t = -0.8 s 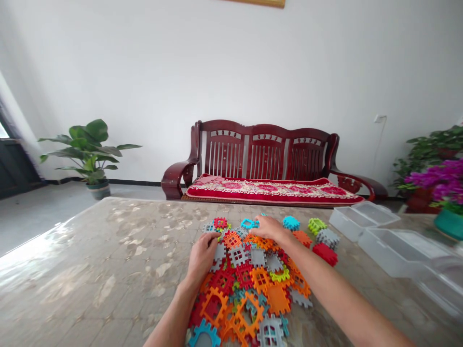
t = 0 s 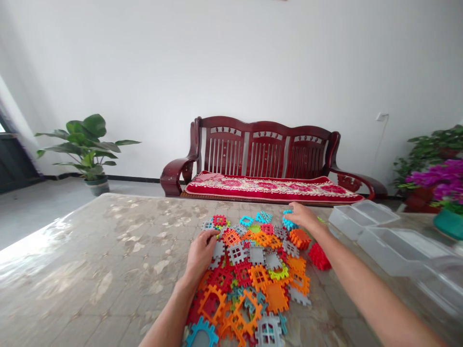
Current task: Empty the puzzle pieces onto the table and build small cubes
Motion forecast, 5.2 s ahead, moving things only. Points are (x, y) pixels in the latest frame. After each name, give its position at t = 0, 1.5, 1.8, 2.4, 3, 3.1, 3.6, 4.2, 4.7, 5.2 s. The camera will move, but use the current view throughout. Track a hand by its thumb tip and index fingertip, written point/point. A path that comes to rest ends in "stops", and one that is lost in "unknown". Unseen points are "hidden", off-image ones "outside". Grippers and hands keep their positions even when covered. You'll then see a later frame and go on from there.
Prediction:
blue cutout puzzle piece: (247, 222) (246, 220) (249, 218) (292, 210) (292, 217) stops
blue square puzzle piece: hidden hidden hidden hidden hidden hidden hidden (248, 237) (263, 234) (267, 229)
right hand: (286, 216)/(288, 206) (255, 224)/(246, 222) (256, 223)/(250, 221) (301, 218)/(293, 216) (303, 218)/(296, 217) (294, 215)/(287, 215) (256, 236)/(250, 238) (255, 232)/(251, 232) (265, 237)/(261, 230) (267, 235)/(266, 224)

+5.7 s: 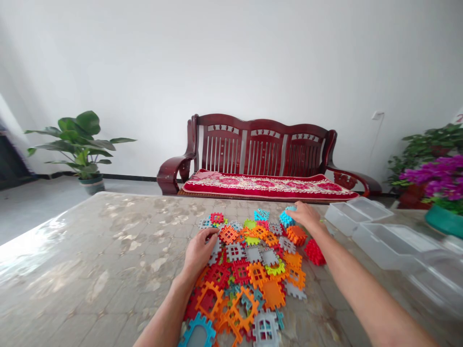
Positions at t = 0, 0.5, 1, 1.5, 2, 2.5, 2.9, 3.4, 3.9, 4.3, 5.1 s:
blue oval-hole puzzle piece: (198, 334) (198, 334) (198, 334) (198, 334) outside (204, 323) (255, 238) (265, 232) (263, 234) (279, 214) (292, 215)
right hand: (287, 211)/(294, 207) (284, 218)/(289, 209) (284, 220)/(288, 208) (256, 249)/(253, 236) outside/(181, 337) (209, 342)/(196, 311) (253, 244)/(252, 230) (266, 230)/(264, 220) (266, 240)/(260, 228) (277, 222)/(280, 207) (269, 253)/(264, 242)

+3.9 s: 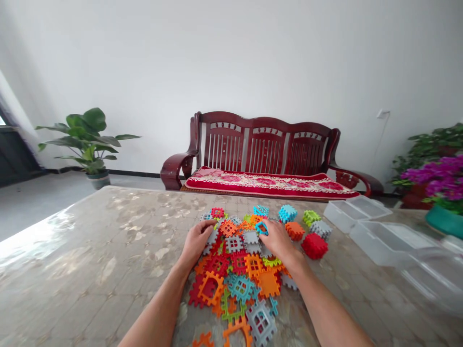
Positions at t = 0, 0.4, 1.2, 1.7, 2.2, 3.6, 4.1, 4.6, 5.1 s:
blue oval-hole puzzle piece: (262, 228) (279, 210) (290, 210) stops
pile of colorful puzzle pieces: (241, 266) (241, 266) (241, 266) (243, 275) (243, 273) (244, 256) (237, 252) stops
left hand: (213, 227)/(217, 223) (213, 227)/(216, 223) (213, 227)/(215, 223) (218, 252)/(219, 237) outside/(255, 310) (239, 239)/(246, 224) (205, 227)/(202, 218) (207, 228)/(208, 222) (206, 227)/(208, 224)
right hand: (264, 235)/(259, 223) (276, 218)/(279, 204) (267, 246)/(262, 235) (260, 274)/(254, 257) (259, 276)/(253, 260) (273, 244)/(271, 229) (284, 249)/(279, 239) (282, 252)/(275, 241) (277, 245)/(275, 230)

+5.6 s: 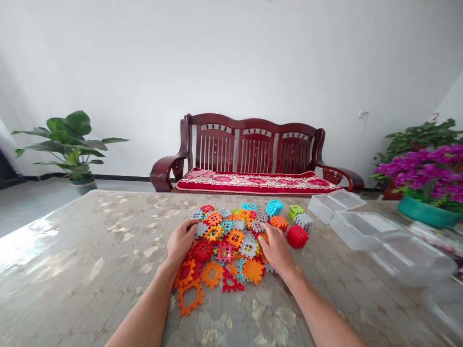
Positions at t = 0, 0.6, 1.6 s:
gray window puzzle piece: (258, 227) (258, 226) (297, 208)
right hand: (263, 236)/(261, 224) (258, 232)/(260, 220) (296, 211)/(303, 203)

